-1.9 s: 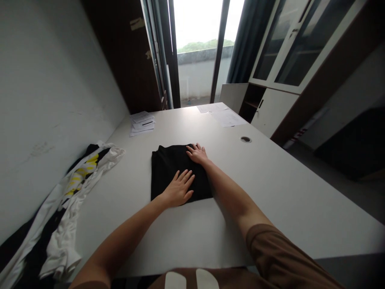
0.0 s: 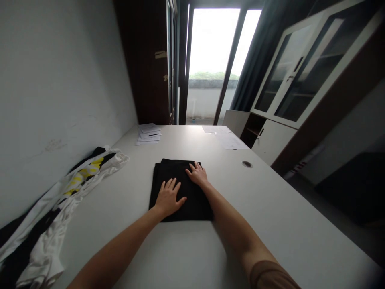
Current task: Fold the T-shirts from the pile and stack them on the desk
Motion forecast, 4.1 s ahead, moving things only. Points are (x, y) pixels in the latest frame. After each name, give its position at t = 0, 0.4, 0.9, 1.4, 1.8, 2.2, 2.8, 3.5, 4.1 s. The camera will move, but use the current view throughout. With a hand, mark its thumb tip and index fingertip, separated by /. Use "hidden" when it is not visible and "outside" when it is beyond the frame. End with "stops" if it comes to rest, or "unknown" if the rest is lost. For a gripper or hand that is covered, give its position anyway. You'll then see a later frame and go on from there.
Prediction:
left hand: (184, 197)/(181, 182) (186, 200)/(183, 184) (178, 203)/(177, 188) (177, 205)/(175, 186) (179, 214)/(178, 190) (176, 206)/(179, 190) (179, 193)/(179, 187) (173, 170)/(169, 164) (161, 180)/(160, 172)
right hand: (186, 170)/(190, 164) (185, 183)/(187, 174) (194, 203)/(194, 190) (191, 205)/(188, 192) (188, 212)/(186, 193) (189, 210)/(186, 194) (195, 182)/(194, 172) (188, 174)/(189, 167) (185, 177)/(185, 168)

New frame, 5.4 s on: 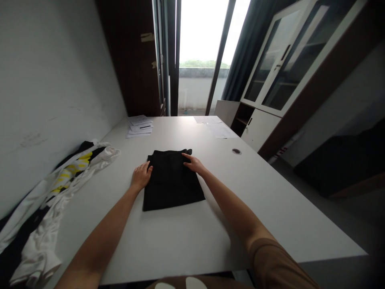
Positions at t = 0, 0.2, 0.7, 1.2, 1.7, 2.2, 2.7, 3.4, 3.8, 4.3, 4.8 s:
folded black T-shirt: (172, 177) (173, 178) (209, 166) (226, 159) (228, 159) (230, 159) (232, 160) (235, 159) stops
plain white T-shirt: (64, 201) (64, 201) (64, 201) (64, 201) (64, 201) (64, 201) (64, 201) (64, 201) (59, 202) (131, 191) (147, 187)
left hand: (151, 167)/(150, 162) (150, 166)/(149, 161) (153, 169)/(152, 163) (155, 170)/(154, 163) (155, 171)/(154, 164) (155, 172)/(155, 167) (155, 173)/(155, 167) (141, 169)/(142, 165) (103, 169)/(99, 169) (172, 171)/(172, 174) (163, 175)/(159, 174)
right hand: (185, 164)/(182, 154) (187, 164)/(182, 158) (221, 155)/(217, 150) (240, 152)/(243, 150) (248, 161)/(250, 155) (238, 155)/(238, 152) (212, 163)/(214, 158) (216, 159)/(217, 155) (210, 160)/(209, 157) (176, 167)/(176, 167) (180, 163)/(180, 163)

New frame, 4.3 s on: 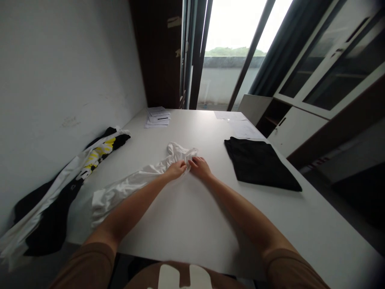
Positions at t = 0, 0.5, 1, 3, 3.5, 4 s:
plain white T-shirt: (144, 177) (160, 176) (174, 180) (166, 175) (165, 175) (168, 167)
left hand: (185, 164)/(185, 167) (175, 166)/(172, 165) (179, 155)/(180, 157) (153, 147)/(150, 143) (162, 156)/(163, 150) unknown
right hand: (189, 161)/(189, 160) (194, 157)/(194, 157) (200, 153)/(195, 156) (195, 159)/(197, 154) (200, 161)/(199, 159) (208, 149)/(208, 148)

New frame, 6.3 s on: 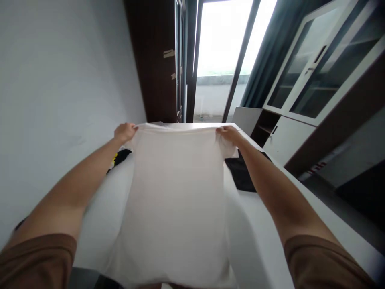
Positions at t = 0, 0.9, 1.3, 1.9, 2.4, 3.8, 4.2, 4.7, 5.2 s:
plain white T-shirt: (176, 202) (184, 211) (184, 207) (183, 199) (184, 195) (176, 200) (179, 200) stops
left hand: (139, 128)/(136, 130) (178, 167)/(176, 161) (176, 162)/(174, 156) (172, 156)/(169, 151) (172, 152)/(168, 148) (140, 155)/(138, 152) (147, 160)/(140, 153) (150, 164)/(150, 159) (150, 165)/(150, 161)
right hand: (218, 129)/(219, 134) (194, 168)/(196, 162) (196, 162)/(196, 157) (194, 157)/(195, 152) (196, 153)/(196, 150) (220, 161)/(223, 160) (219, 162)/(223, 159) (222, 159)/(219, 156) (220, 160)/(218, 155)

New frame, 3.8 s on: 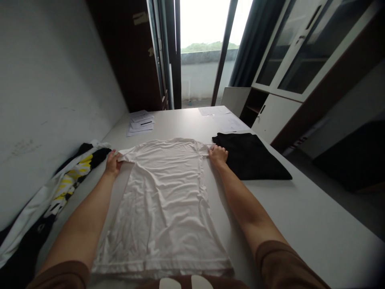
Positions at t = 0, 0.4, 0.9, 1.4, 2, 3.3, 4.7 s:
plain white T-shirt: (166, 197) (169, 198) (168, 198) (169, 199) (169, 194) (158, 203) (153, 203)
left hand: (120, 154)/(118, 151) (130, 159)/(120, 152) (133, 163)/(133, 157) (134, 164)/(133, 159) (207, 221)/(215, 211) (184, 229)/(184, 229) (175, 253)/(180, 241)
right hand: (210, 150)/(213, 149) (209, 151)/(213, 148) (212, 149)/(208, 145) (210, 150)/(208, 144) (208, 148)/(209, 143) (182, 140)/(184, 132) (167, 158)/(168, 151)

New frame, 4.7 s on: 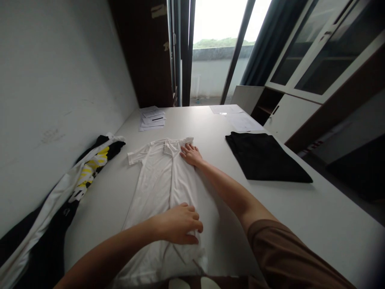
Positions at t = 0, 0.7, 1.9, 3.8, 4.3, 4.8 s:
plain white T-shirt: (169, 197) (173, 179) (171, 180) (180, 178) stops
left hand: (196, 245)/(200, 234) (192, 227)/(191, 224) (162, 185)/(160, 184) (179, 222)/(190, 210) (181, 226)/(189, 221) (180, 223)/(189, 221)
right hand: (181, 153)/(181, 147) (190, 144)/(191, 139) (178, 158)/(180, 151) unknown

